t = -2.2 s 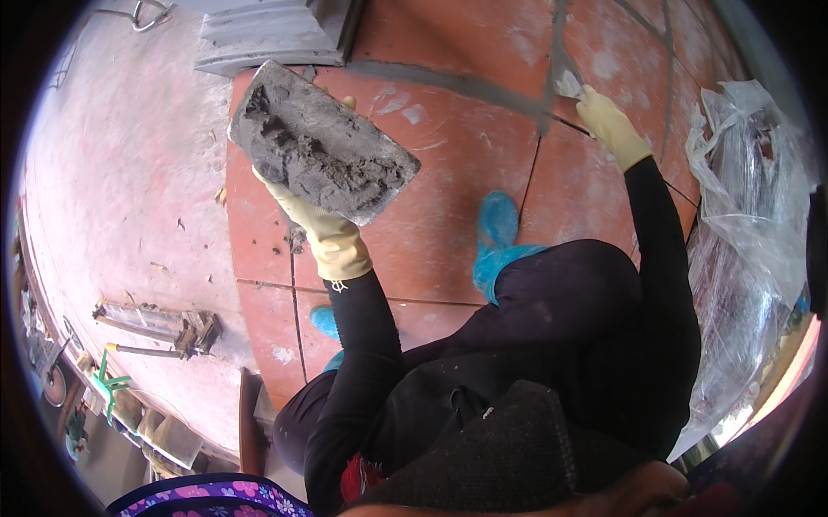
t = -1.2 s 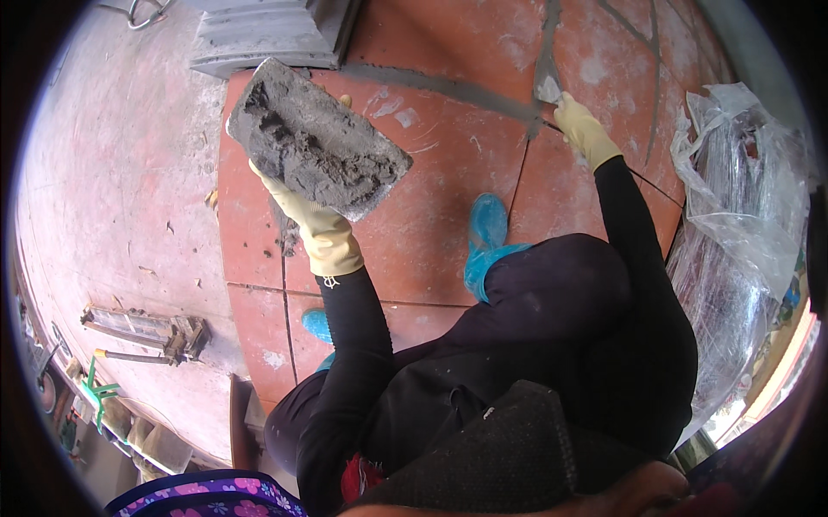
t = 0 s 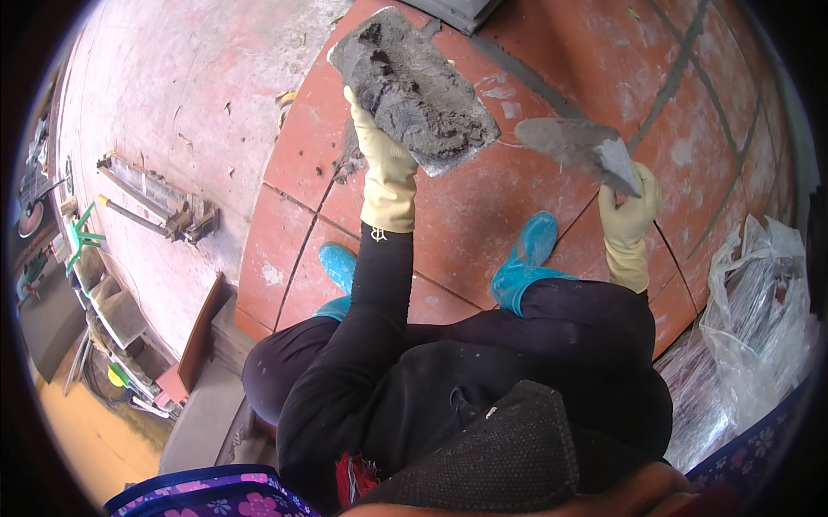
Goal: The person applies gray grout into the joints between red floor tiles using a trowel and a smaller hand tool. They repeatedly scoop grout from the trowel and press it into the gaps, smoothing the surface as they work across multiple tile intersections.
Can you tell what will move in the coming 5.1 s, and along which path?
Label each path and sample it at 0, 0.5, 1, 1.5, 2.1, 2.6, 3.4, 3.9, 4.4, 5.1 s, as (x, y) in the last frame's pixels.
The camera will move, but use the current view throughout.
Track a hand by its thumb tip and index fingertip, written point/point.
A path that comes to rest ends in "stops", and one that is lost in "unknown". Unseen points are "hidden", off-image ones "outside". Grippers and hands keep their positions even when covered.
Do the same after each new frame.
rectangular float loaded with gray grout: (414, 90) (418, 89) (467, 97) (472, 100) (467, 89) (459, 90) (456, 96) (448, 86) (445, 85) (458, 76)
pointed trowel with wooden handle: (598, 155) (569, 150) (558, 145) (637, 177) (646, 157) (642, 161) (654, 135) (643, 158) (613, 198) (675, 148)
left hand: (341, 95)/(386, 64) (357, 96)/(389, 64) (422, 97)/(468, 69) (405, 91)/(440, 66) (402, 77)/(448, 45) (388, 88)/(420, 49) (436, 99)/(405, 57) (439, 99)/(393, 47) (450, 102)/(403, 48) (403, 54)/(428, 15)
right hand: (604, 174)/(622, 155) (596, 163)/(600, 144) (583, 154)/(592, 139) (616, 193)/(630, 186) (646, 163)/(637, 166) (651, 170)/(638, 176) (666, 146)/(649, 145) (655, 170)/(642, 176) (620, 212)/(603, 216) (677, 167)/(680, 156)

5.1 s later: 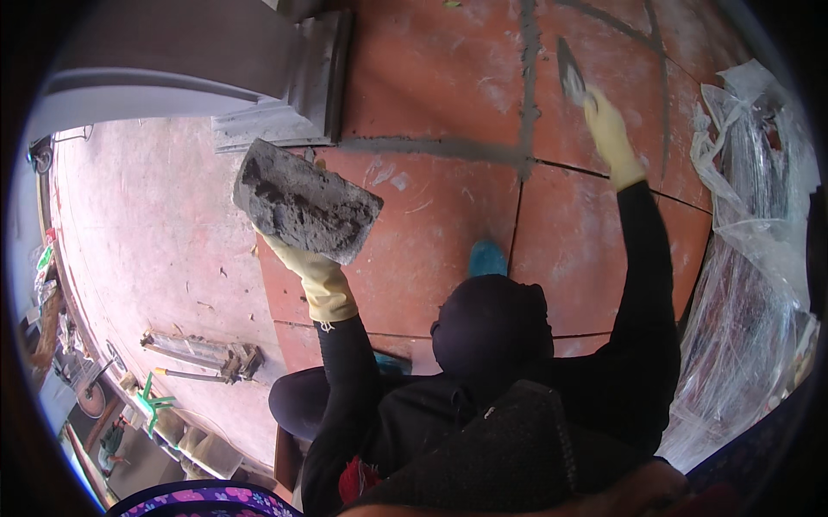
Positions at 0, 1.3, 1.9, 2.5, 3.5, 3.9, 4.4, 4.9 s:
rectangular float loaded with gray grout: (307, 200) (308, 207) (307, 207) (304, 204) (319, 209) (321, 208) (305, 208) (307, 209)
pointed trowel with wooden handle: (574, 87) (556, 114) (562, 156) (584, 135) (558, 77) (547, 57) (555, 97) (558, 133)
left hand: (258, 218)/(268, 172) (319, 214)/(266, 198) (269, 236)/(271, 190) (283, 217)/(259, 191) (277, 212)/(292, 185) (271, 222)/(295, 182) (262, 227)/(267, 188) (279, 227)/(266, 193)
right hand: (587, 102)/(586, 89) (566, 125)/(566, 119) (573, 169)/(570, 160) (586, 160)/(594, 146) (555, 23)/(560, 26) (562, 62)/(563, 57) (568, 102)/(571, 104) (569, 137)/(572, 142)

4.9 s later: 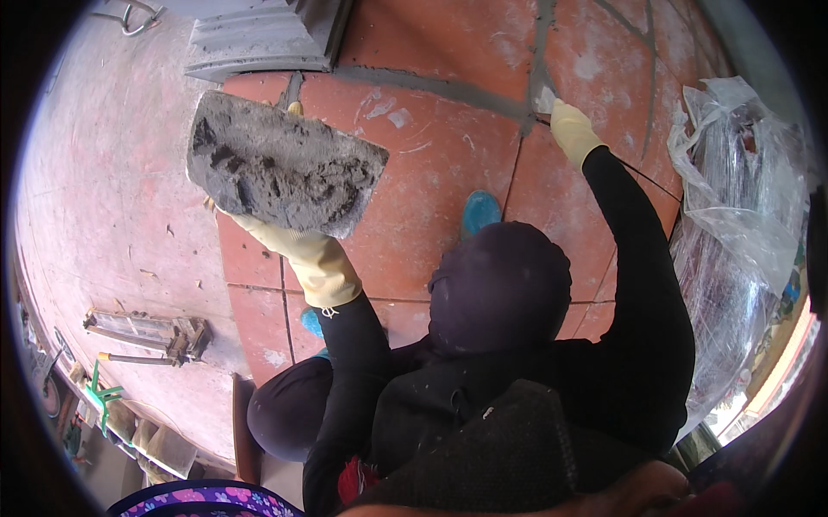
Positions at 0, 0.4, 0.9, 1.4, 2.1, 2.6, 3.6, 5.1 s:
pointed trowel with wooden handle: (545, 100) (543, 137) (557, 32) (542, 53) (538, 120) (563, 123) hidden (544, 122)
left hand: (252, 190)/(227, 142) (221, 191)/(224, 129) (292, 178)/(233, 137) (289, 170)/(229, 138) (256, 187)/(235, 136) (283, 168)/(232, 132) (232, 191)/(247, 144) (287, 179)/(222, 154)
right hand: (556, 107)/(556, 111) (556, 149)/(557, 147) (567, 42)/(567, 38) (561, 71)/(558, 65) (551, 137)/(552, 135) (575, 149)/(580, 132) (573, 9)/(566, 4) (558, 142)/(556, 126)

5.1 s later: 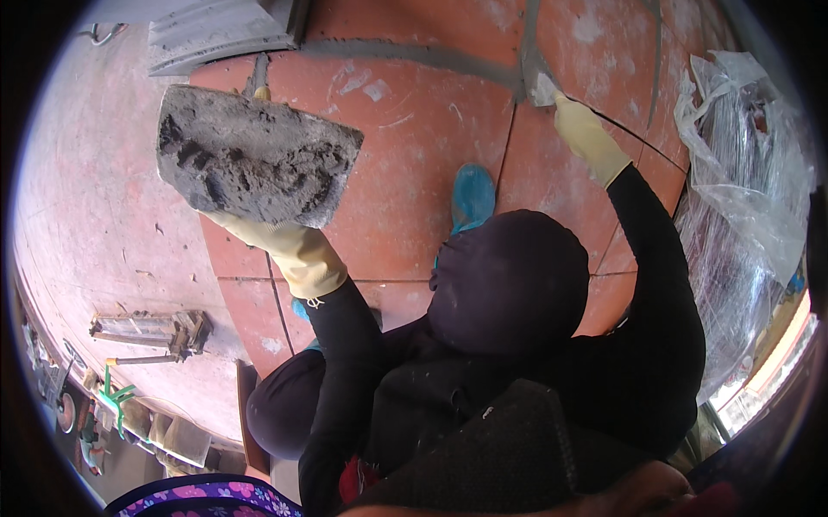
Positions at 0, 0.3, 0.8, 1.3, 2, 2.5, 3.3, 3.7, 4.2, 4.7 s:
rectangular float loaded with gray grout: (257, 155) (257, 156) (243, 166) (248, 171) (248, 161) (251, 156) (260, 153) (245, 157) (145, 326) hidden
pointed trowel with wooden handle: (543, 89) (538, 114) (513, 102) (403, 37) (466, 55) (520, 74) (575, 104) (565, 122) (562, 232) (607, 331)
left hand: (259, 163)/(191, 144) (257, 166)/(192, 145) (232, 172)/(182, 149) (204, 210)/(188, 147) (205, 194)/(186, 133) (206, 191)/(179, 127) (221, 177)/(191, 119) (197, 181)/(196, 125) (90, 405)/(52, 219) unknown
right hand: (559, 109)/(556, 93) (555, 141)/(552, 123) (534, 126)/(532, 98) (439, 30)/(416, 21) (499, 58)/(478, 44) (551, 82)/(534, 68) (604, 120)/(591, 102) (580, 148)/(580, 127) (566, 266)/(571, 248) (604, 360)/(602, 357)

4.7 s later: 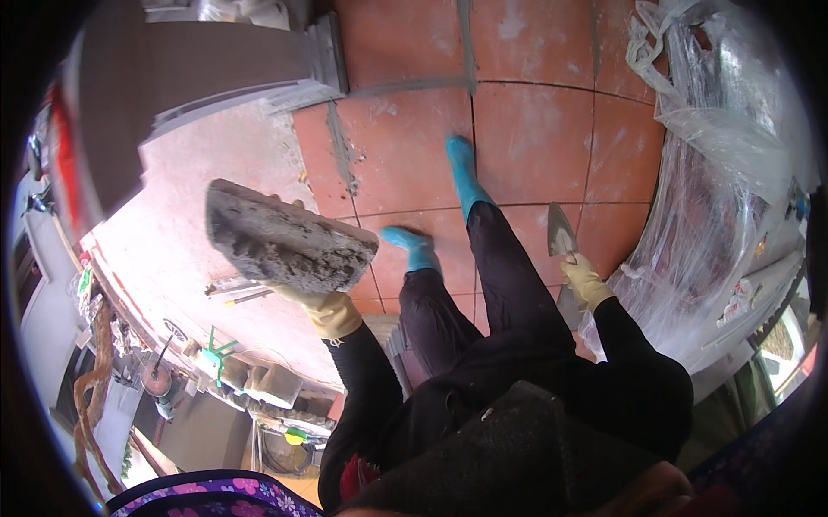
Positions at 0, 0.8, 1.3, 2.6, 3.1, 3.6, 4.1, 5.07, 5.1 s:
rectangular float loaded with gray grout: (290, 240) (425, 421) (464, 424) (452, 259) (515, 115) (523, 97) (511, 96) (504, 103) (504, 104)
pointed trowel with wooden handle: (561, 240) (601, 279) (615, 260) (641, 118) outside hidden hidden (509, 11) (511, 12)
left hand: (253, 262)/(253, 219) (418, 433)/(397, 420) (456, 443)/(431, 425) (400, 300)/(413, 253) (484, 125)/(483, 113) (493, 106)/(506, 97) (493, 107)/(492, 101) (486, 114)/(484, 107) (485, 113)/(483, 107)
right hand: (560, 262)/(563, 262) (601, 293)/(603, 288) (623, 287)/(621, 280) (649, 166)/(650, 148) (552, 11)/outside outside outside (514, 16)/(502, 2) (514, 17)/(502, 4)

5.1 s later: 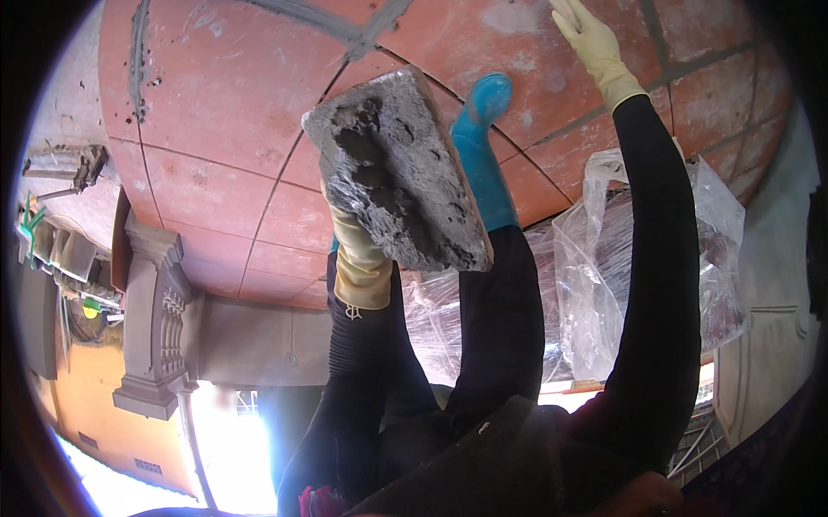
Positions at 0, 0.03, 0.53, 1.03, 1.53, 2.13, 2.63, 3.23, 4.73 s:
rectangular float loaded with gray grout: (396, 172) (394, 174) (374, 173) (348, 171) (347, 175) (296, 194) (259, 165) (226, 194) (165, 222)
pointed trowel with wooden handle: (561, 6) (562, 10) (545, 13) (487, 13) (428, 32) (470, 78) (435, 354) (355, 335) (441, 343)
left hand: (351, 180)/(363, 144) (349, 179)/(360, 144) (359, 190)/(328, 151) (349, 198)/(303, 169) (348, 194)/(304, 160) (236, 229)/(247, 177) (173, 237)/(203, 128) (158, 262)/(193, 163) (127, 294)/(156, 206)
right hand: (559, 16)/outside (556, 18)/outside (542, 23)/outside (509, 42)/(510, 13) (470, 70)/(467, 41) (492, 169)/(501, 126) (457, 392)/(496, 412) (472, 386)/(437, 397) (516, 394)/(478, 406)

